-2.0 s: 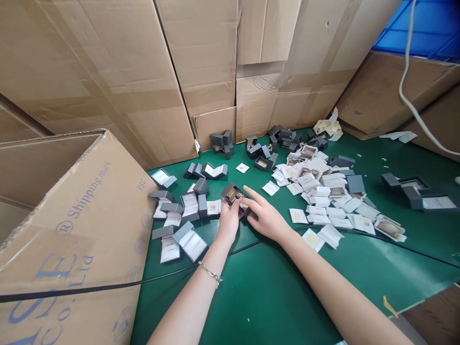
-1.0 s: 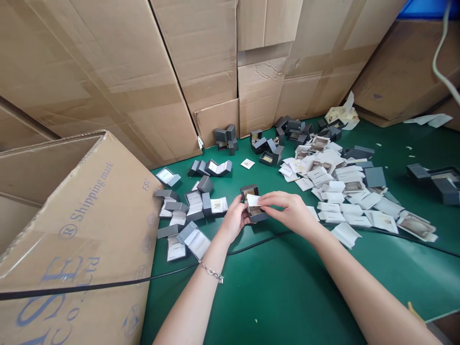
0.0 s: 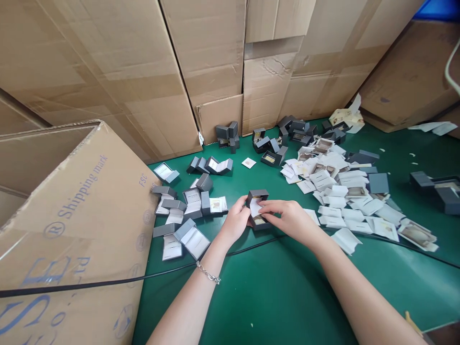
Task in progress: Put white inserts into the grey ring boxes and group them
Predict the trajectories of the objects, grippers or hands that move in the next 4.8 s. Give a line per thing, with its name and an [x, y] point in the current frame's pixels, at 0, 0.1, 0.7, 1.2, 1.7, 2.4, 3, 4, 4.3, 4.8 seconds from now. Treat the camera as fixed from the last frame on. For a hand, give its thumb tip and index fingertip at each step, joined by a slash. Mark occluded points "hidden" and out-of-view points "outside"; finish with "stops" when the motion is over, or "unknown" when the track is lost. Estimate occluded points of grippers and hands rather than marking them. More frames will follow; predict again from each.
grey hinged ring box: [257, 209] [258, 209] [257, 206] [252, 201] [246, 198] [244, 205] [239, 203] [242, 203] stops
flat white liner card: [255, 207] [256, 207] [255, 206] [251, 203] [248, 200] [244, 200] stops
white ring pad insert: hidden hidden hidden hidden hidden hidden hidden [297, 190] [285, 198] [282, 200]
left hand: [251, 209]/[256, 197] [250, 209]/[256, 197] [250, 207]/[255, 197] [252, 207]/[250, 193] [245, 200]/[241, 191] [246, 203]/[244, 195] [237, 195]/[234, 192] [238, 197]/[236, 191] stops
right hand: [266, 214]/[258, 216] [267, 214]/[259, 216] [262, 215]/[254, 212] [255, 223]/[249, 214] [248, 221]/[246, 208] [246, 225]/[243, 216] [298, 188]/[295, 184] [297, 190]/[295, 178] [288, 194]/[288, 190] [277, 201]/[279, 202]

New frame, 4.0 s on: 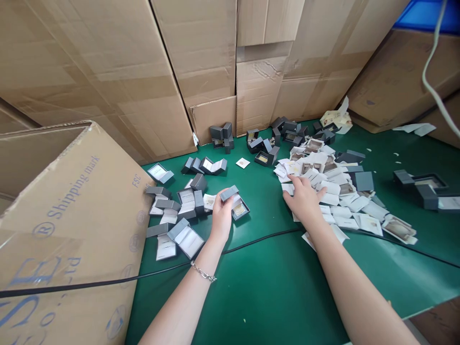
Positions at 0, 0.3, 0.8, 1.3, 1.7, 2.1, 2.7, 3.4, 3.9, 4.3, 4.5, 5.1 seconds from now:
white ring pad insert: [288, 189] [277, 197] [274, 199] [244, 208] [242, 210] [237, 212] [241, 207] stops
white tray-shaped insert with flaps: hidden hidden hidden hidden hidden hidden hidden hidden [305, 173] [306, 173] [307, 174] [268, 194]
right hand: [288, 189]/[287, 177] [280, 193]/[280, 189] [269, 199]/[272, 200] [248, 208]/[245, 201] [245, 210]/[242, 205] [240, 214]/[240, 208] [285, 182]/[284, 181] unknown

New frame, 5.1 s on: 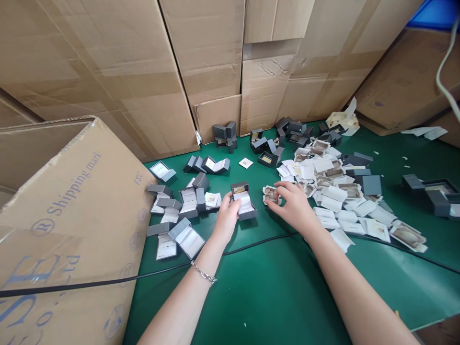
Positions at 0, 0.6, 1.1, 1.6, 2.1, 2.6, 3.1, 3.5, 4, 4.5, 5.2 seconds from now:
grey hinged ring box: [244, 201] [244, 201] [246, 202] [247, 203] [248, 202] [249, 203] [249, 205] [252, 205] [253, 209] [254, 212] [258, 209]
white tray-shaped insert with flaps: [272, 196] [270, 194] [263, 197] [260, 204] [251, 211] [251, 205] [252, 207] [252, 210] [251, 211] [235, 210] [245, 216]
left hand: [240, 199]/[240, 191] [240, 198]/[241, 190] [243, 199]/[244, 192] [248, 201]/[247, 195] [248, 206]/[249, 197] [248, 205]/[248, 196] [247, 202]/[247, 195] [248, 208]/[251, 199] [250, 213]/[255, 203] [253, 207]/[254, 201] [252, 216]/[253, 215]
right hand: [268, 201]/[273, 200] [265, 201]/[265, 186] [264, 204]/[258, 186] [257, 214]/[260, 195] [256, 223]/[244, 201] [254, 214]/[250, 198] [255, 216]/[251, 197] [251, 223]/[247, 200] [255, 223]/[242, 198] [255, 219]/[245, 203] [247, 226]/[241, 206]

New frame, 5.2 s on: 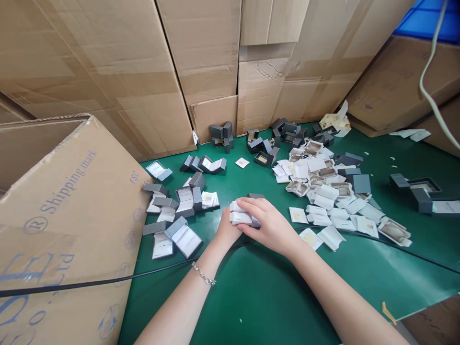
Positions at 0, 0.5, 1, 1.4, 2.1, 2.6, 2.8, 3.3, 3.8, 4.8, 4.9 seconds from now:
grey hinged ring box: [254, 207] [248, 212] [245, 198] [242, 196] [241, 205] [242, 207] [241, 207] [242, 206] [245, 208] [241, 206] [242, 207]
white tray-shaped insert with flaps: [241, 214] [259, 198] [260, 194] [259, 194] [246, 208] [245, 213] [244, 213] [245, 213] [246, 215] [241, 211] [242, 212]
left hand: [248, 214]/[249, 214] [247, 204]/[251, 197] [245, 210]/[247, 192] [246, 201]/[239, 190] [232, 192]/[245, 194] [232, 193]/[244, 197] [232, 194]/[245, 198] [232, 194]/[245, 198] [236, 194]/[250, 197] [229, 192]/[236, 189] [231, 192]/[237, 189]
right hand: [243, 223]/[237, 204] [256, 208]/[255, 187] [257, 198]/[260, 184] [257, 199]/[261, 182] [249, 219]/[242, 199] [244, 226]/[238, 205] [244, 227]/[238, 206] [247, 222]/[239, 205] [247, 223]/[237, 208] [248, 207]/[244, 205] [246, 207]/[243, 205]

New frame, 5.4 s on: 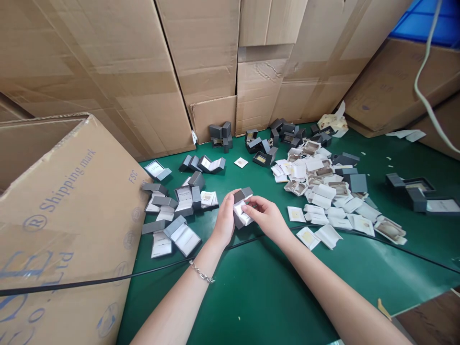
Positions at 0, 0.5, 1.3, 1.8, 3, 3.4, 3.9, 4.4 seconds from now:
grey hinged ring box: [243, 207] [243, 210] [244, 210] [246, 212] [235, 204] [237, 206] [236, 205] [234, 203]
white tray-shaped insert with flaps: [244, 213] [243, 217] [243, 219] [244, 221] [233, 208] stops
right hand: [242, 207]/[242, 205] [243, 211]/[239, 209] [243, 211]/[238, 211] [241, 213]/[237, 214] [241, 214]/[236, 213] [239, 218]/[239, 218] [239, 218]/[236, 220] [245, 215]/[232, 215]

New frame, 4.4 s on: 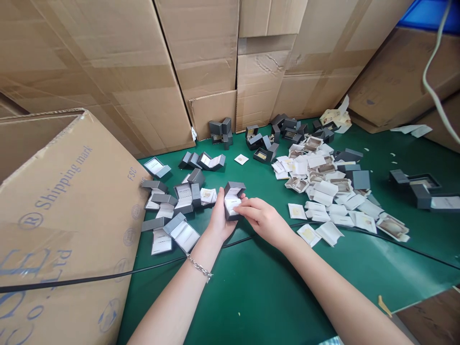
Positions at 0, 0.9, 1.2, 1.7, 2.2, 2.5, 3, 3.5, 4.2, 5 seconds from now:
grey hinged ring box: [234, 200] [231, 196] [237, 192] [242, 200] [242, 204] [243, 203] [244, 205] [245, 206] [248, 204] [241, 210]
white tray-shaped insert with flaps: [232, 204] [234, 202] [245, 197] [253, 198] hidden hidden hidden hidden hidden [246, 200]
left hand: [223, 187]/[240, 192] [220, 188]/[241, 188] [239, 194]/[243, 192] [252, 201]/[251, 193] [247, 198]/[245, 189] [249, 199]/[245, 188] [248, 202]/[240, 186] [250, 201]/[247, 188] [259, 208]/[253, 190] [255, 202]/[247, 196]
right hand: [245, 212]/[232, 212] [247, 209]/[234, 205] [261, 202]/[243, 200] [255, 196]/[251, 190] [254, 198]/[248, 196] [255, 197]/[250, 197] [254, 197]/[250, 199] [254, 196]/[254, 192] [256, 195]/[250, 192] [255, 198]/[251, 196]

